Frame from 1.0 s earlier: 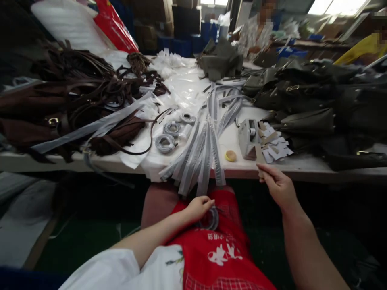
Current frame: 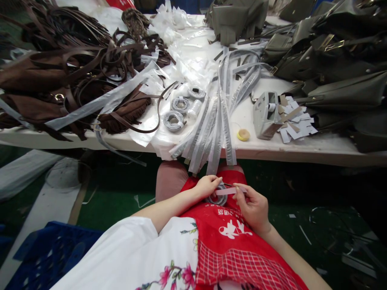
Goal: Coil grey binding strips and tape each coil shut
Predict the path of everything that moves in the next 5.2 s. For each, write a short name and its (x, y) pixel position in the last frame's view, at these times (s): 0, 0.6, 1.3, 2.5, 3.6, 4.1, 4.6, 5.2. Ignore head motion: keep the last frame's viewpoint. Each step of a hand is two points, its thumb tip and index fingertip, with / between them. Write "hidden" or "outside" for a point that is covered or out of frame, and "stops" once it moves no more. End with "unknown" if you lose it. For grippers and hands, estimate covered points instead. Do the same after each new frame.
coiled grey strip: (218, 196) (218, 198) (217, 195) (223, 198) (230, 204) (230, 193) (229, 196) (225, 203)
small white paper band: (226, 191) (223, 190) hidden hidden (234, 191) (234, 191) (232, 190) (230, 197)
left hand: (223, 178)/(222, 185) (226, 182)/(224, 188) (225, 180)/(221, 185) (229, 181)/(227, 185) (235, 190)/(233, 197) (234, 192)/(235, 194) (233, 198)/(229, 187) (232, 196)/(231, 193)
right hand: (237, 191)/(233, 186) (226, 187)/(226, 188) (224, 195)/(222, 189) (230, 189)/(227, 191) (237, 181)/(236, 190) (231, 184)/(230, 188) unknown

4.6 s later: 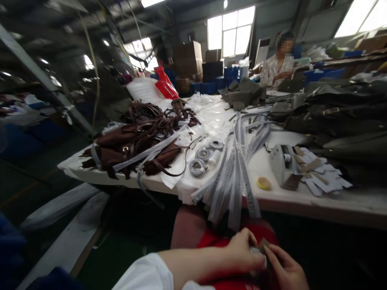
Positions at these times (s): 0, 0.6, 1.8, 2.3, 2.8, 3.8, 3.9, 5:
coiled grey strip: (259, 263) (253, 271) hidden hidden (271, 231) (260, 225) stops
small white paper band: (261, 252) (259, 262) hidden hidden (268, 230) (260, 223) (259, 223) (261, 219)
left hand: (264, 266)/(257, 248) (262, 262)/(260, 257) unknown

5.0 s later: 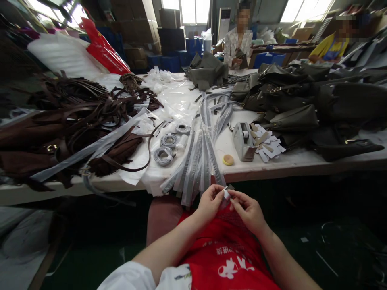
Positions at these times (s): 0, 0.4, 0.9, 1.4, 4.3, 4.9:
coiled grey strip: (224, 198) (213, 206) (199, 205) (156, 159) hidden hidden
small white paper band: (226, 194) (213, 202) (199, 198) hidden hidden hidden
left hand: (224, 192)/(224, 191) (214, 194)/(212, 196) (175, 176)/(179, 182) (150, 164)/(148, 158) stops
right hand: (233, 201)/(228, 193) (219, 206)/(215, 197) (199, 205)/(194, 194) (163, 162)/(157, 149) (232, 175)/(231, 174) (167, 147)/(169, 142)

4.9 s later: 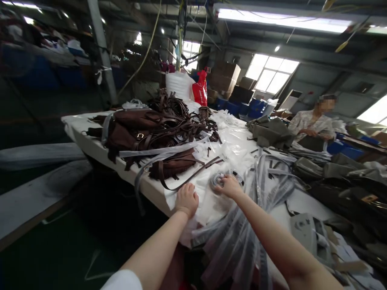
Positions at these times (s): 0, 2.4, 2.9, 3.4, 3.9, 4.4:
long grey strip in clear sleeve: (263, 228) (263, 228) (263, 228) (263, 228) (263, 228) (261, 244)

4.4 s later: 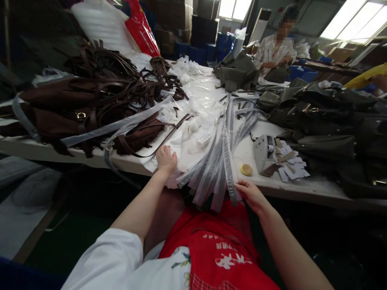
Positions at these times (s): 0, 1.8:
long grey strip in clear sleeve: (229, 168) (275, 223)
left hand: (174, 152)/(170, 147) (237, 204)/(232, 219)
right hand: (233, 185)/(235, 186) (301, 278)/(300, 274)

